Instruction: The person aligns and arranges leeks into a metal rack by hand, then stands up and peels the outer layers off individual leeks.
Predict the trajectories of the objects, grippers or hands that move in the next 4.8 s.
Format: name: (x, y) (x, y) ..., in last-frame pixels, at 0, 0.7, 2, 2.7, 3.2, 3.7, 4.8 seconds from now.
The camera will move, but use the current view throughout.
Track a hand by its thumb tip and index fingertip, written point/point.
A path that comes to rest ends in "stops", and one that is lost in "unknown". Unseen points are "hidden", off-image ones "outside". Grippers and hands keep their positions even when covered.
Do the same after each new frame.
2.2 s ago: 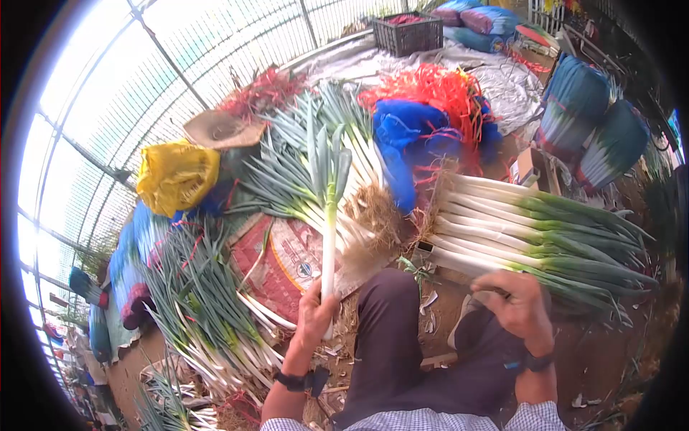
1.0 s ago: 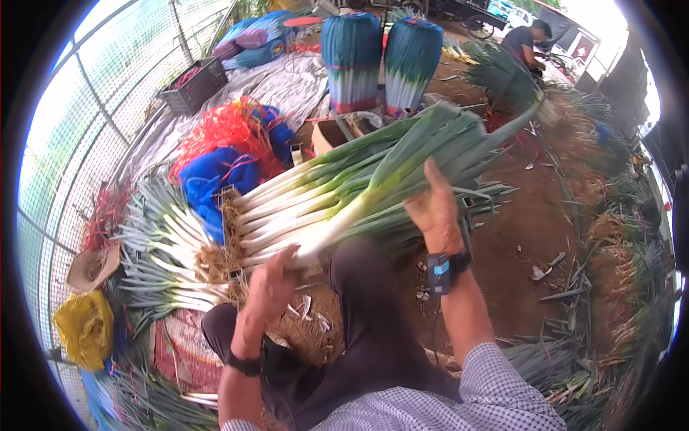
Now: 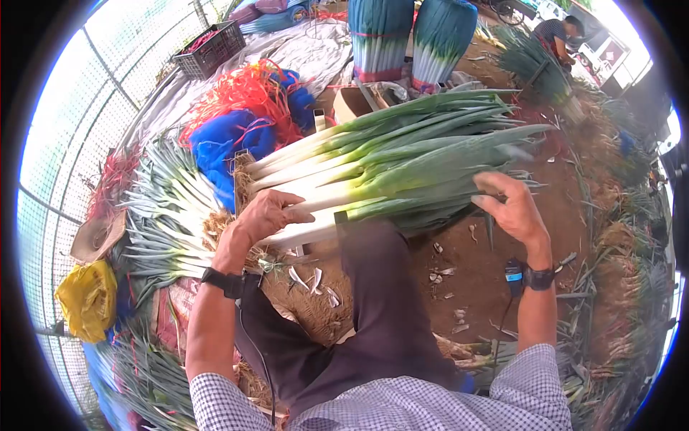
leek with white stalk and green leaves: (361, 190) (349, 202) (359, 205) stops
left hand: (309, 216)/(304, 206) (308, 224)/(306, 217) (307, 237)/(300, 226) (302, 237)/(299, 221) (299, 234)/(298, 222) (280, 226)/(293, 215) (307, 237)/(301, 218)
right hand: (475, 199)/(480, 175) (419, 192)/(414, 178) (497, 214)/(501, 207) (423, 199)/(420, 195) (464, 203)/(463, 187) (460, 197)/(463, 184) (407, 212)/(404, 186)

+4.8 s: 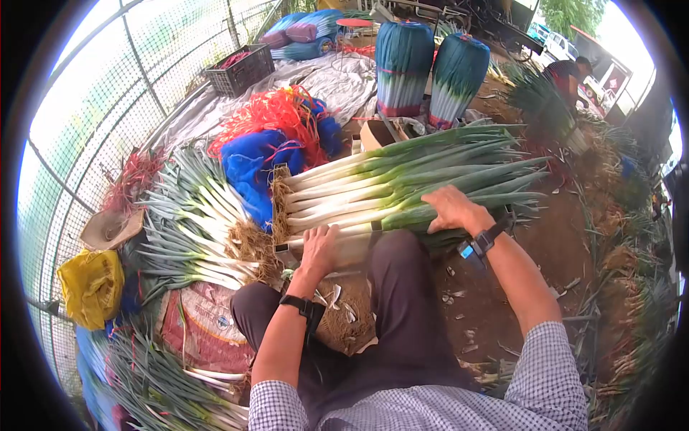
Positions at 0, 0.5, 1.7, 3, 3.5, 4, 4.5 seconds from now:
leek with white stalk and green leaves: (185, 373) (185, 373) (188, 373) (192, 328) (193, 320) (218, 261) (412, 127)
left hand: (341, 245)/(337, 227) (329, 248)/(333, 235) (239, 372)/(241, 378) (208, 316)/(215, 310) (198, 322)/(200, 309) (236, 253)/(226, 247) (408, 145)/(400, 120)
right hand: (431, 226)/(430, 203) (409, 212)/(400, 194) (425, 181)/(427, 175) (249, 368)/(238, 365) (274, 339)/(255, 329) (456, 225)/(459, 214) (513, 220)/(518, 211)

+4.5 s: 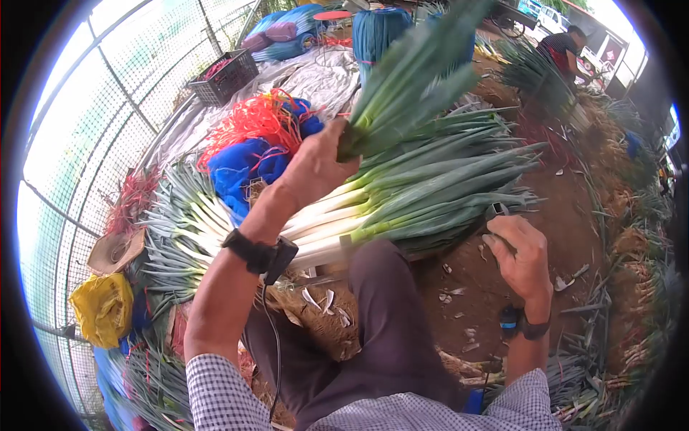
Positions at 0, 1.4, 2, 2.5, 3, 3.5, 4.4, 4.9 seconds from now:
leek with white stalk and green leaves: (351, 142) (353, 222) stops
leek with white stalk and green leaves: hidden hidden hidden hidden hidden (234, 406) (241, 419) (222, 398)
left hand: (357, 158)/(347, 130) (325, 254)/(323, 240) (310, 242)/(304, 240) (310, 247)/(301, 242) (236, 402)/(237, 402) (277, 421)/(274, 427) outside (254, 421)/(255, 421)
right hand: (489, 236)/(494, 227) (369, 224)/(376, 216) (388, 230)/(382, 213) (410, 224)/(389, 208) (379, 198)/(371, 181) (276, 244)/(272, 232) (221, 301)/(218, 294) (207, 305)/(207, 298)

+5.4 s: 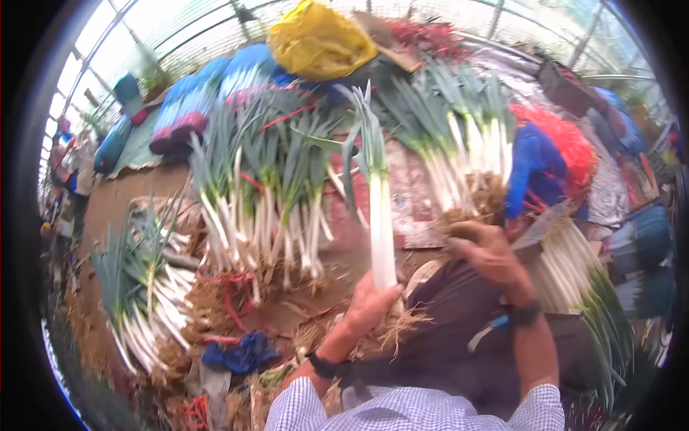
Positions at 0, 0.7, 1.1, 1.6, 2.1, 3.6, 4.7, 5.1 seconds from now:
leek with a bent leaf: (374, 178) (413, 219) (391, 240) (388, 267) (390, 274) (455, 215) (461, 236) (476, 254)
leek with white stalk and green leaves: (383, 178) (423, 219) (405, 244) (400, 272) (397, 279) (504, 260) (486, 266) (483, 269)
green leek leaf: hidden hidden hidden (424, 121) (432, 52) hidden hidden hidden
left hand: (400, 287)/(399, 276) (412, 273)/(417, 275) (375, 141)/(391, 151) (413, 116)/(419, 135) (411, 66)/(414, 75) (465, 270)/(463, 258) (471, 289)/(467, 281) (485, 300)/(484, 298)
right hand: (463, 238)/(459, 229) (419, 205)/(412, 211) (403, 232)/(400, 229) (404, 257)/(402, 253) (416, 262)/(413, 256) (527, 254)/(521, 251) (523, 254)/(510, 245) (530, 253)/(513, 249)

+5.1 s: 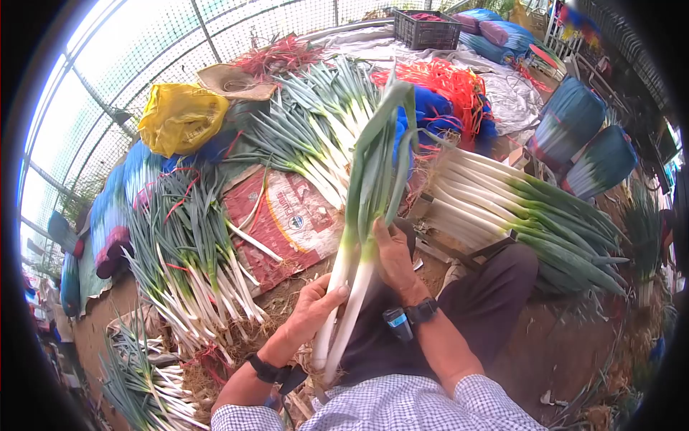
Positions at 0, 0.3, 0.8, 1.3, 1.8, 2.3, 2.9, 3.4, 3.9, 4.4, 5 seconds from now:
leek with a bent leaf: (349, 242) (352, 249) (370, 258) (416, 253) (469, 231) (575, 161) (567, 204) (530, 198) (537, 201) (541, 188) (539, 188)
leek with white stalk and green leaves: (369, 250) (372, 255) (388, 264) (417, 256) (460, 237) (555, 162) (552, 212) (523, 205) (528, 206) (528, 208) (522, 208)
left hand: (346, 288)/(353, 283) (354, 299)/(362, 287) (371, 317)/(380, 307) (395, 298)/(397, 282) (426, 271)/(423, 263) (509, 187)/(502, 165) (521, 197)/(517, 186) (509, 204)/(493, 198) (499, 196)/(495, 181) (486, 215)/(493, 205) (475, 214)/(472, 208)
right hand: (380, 219)/(364, 224) (377, 221)/(363, 224) (409, 212)/(369, 216) (468, 189)/(418, 185) (492, 253)/(494, 230) (596, 151)/(596, 149) (581, 228)/(579, 222) (546, 233)/(545, 217) (539, 222)/(540, 209) (551, 211)/(554, 204) (519, 211)/(521, 204)

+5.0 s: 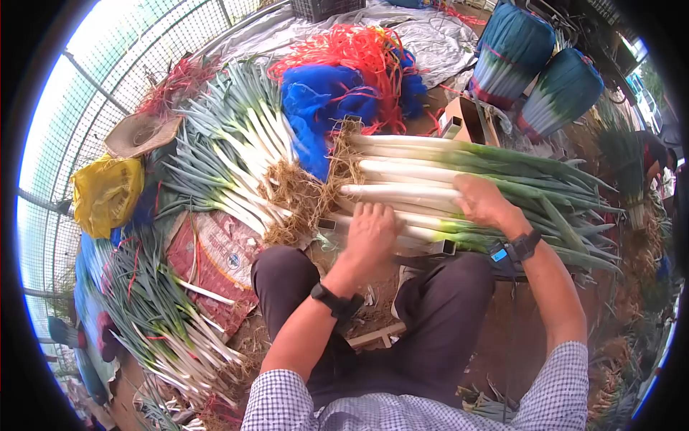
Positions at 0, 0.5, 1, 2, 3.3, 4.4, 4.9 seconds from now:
leek with a bent leaf: (461, 179) (461, 179) (461, 179) (461, 179) (464, 209) (454, 206) (454, 206)
leek with white stalk and green leaves: (461, 197) (454, 215) stops
left hand: (395, 225)/(391, 215) (391, 230)/(383, 213) (393, 227)/(383, 205) (394, 229)/(383, 203) (390, 229)/(381, 206) (417, 202)/(400, 198) (406, 190)/(388, 171)
right hand: (458, 201)/(459, 191) (439, 216)/(440, 209) (472, 189)/(472, 174) (501, 197)/(499, 187) (483, 219)/(486, 218) (529, 216)/(532, 205) (479, 213)/(482, 206)

